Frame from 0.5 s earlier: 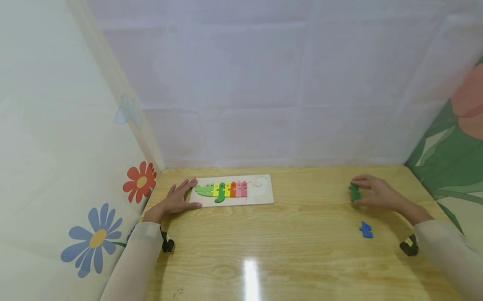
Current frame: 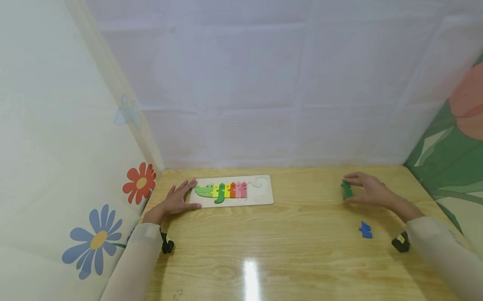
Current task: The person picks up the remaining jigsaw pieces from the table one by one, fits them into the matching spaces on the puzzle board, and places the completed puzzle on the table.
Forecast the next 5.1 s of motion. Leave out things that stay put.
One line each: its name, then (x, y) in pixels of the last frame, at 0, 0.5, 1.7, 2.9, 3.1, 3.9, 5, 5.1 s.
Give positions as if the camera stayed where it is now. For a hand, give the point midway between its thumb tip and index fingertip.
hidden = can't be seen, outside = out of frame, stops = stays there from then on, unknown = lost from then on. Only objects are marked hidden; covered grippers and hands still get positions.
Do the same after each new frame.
dark green crocodile leg puzzle piece: (346, 191) (340, 190) (319, 187) (298, 184) (293, 184) (282, 184) (269, 185) (268, 185)
right hand: (336, 190) (329, 189) (310, 186) (288, 185) (284, 184) (272, 185) (259, 185) (258, 186)

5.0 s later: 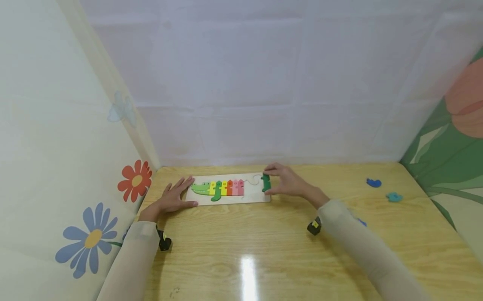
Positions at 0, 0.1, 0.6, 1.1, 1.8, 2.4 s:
dark green crocodile leg puzzle piece: (266, 182) (265, 183) (260, 183) (255, 185) (251, 188) (248, 189)
right hand: (256, 183) (255, 183) (249, 185) (245, 186) (240, 188) (237, 190)

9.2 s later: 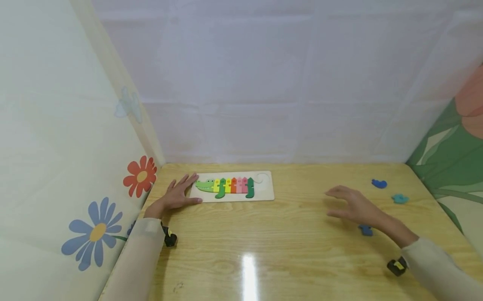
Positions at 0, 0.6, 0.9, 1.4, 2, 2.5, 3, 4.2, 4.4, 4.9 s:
blue crocodile body puzzle piece: (366, 231) (366, 231) (366, 231) (366, 231) (366, 231) (366, 228) (364, 226) (353, 221) (351, 219) (345, 213)
right hand: (318, 203) (336, 211) (344, 214) (354, 223) (357, 230) (356, 230) (354, 228) (343, 223) (342, 221) (335, 215)

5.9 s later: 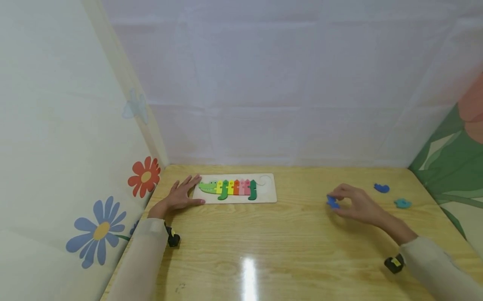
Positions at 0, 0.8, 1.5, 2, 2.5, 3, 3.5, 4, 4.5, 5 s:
blue crocodile body puzzle piece: (332, 202) (316, 195) (302, 194) (292, 191) (282, 189) (274, 188) (268, 186) (263, 186) stops
right hand: (322, 204) (306, 197) (292, 196) (282, 193) (273, 191) (264, 189) (258, 188) (252, 187) stops

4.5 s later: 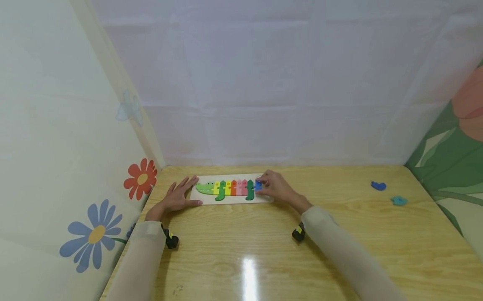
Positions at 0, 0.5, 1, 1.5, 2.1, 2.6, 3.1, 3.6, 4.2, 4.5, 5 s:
right hand: (248, 187) (247, 188) (246, 189) (246, 189) (246, 189) (249, 188) (252, 188) (261, 189) (270, 191) (277, 192) (288, 192)

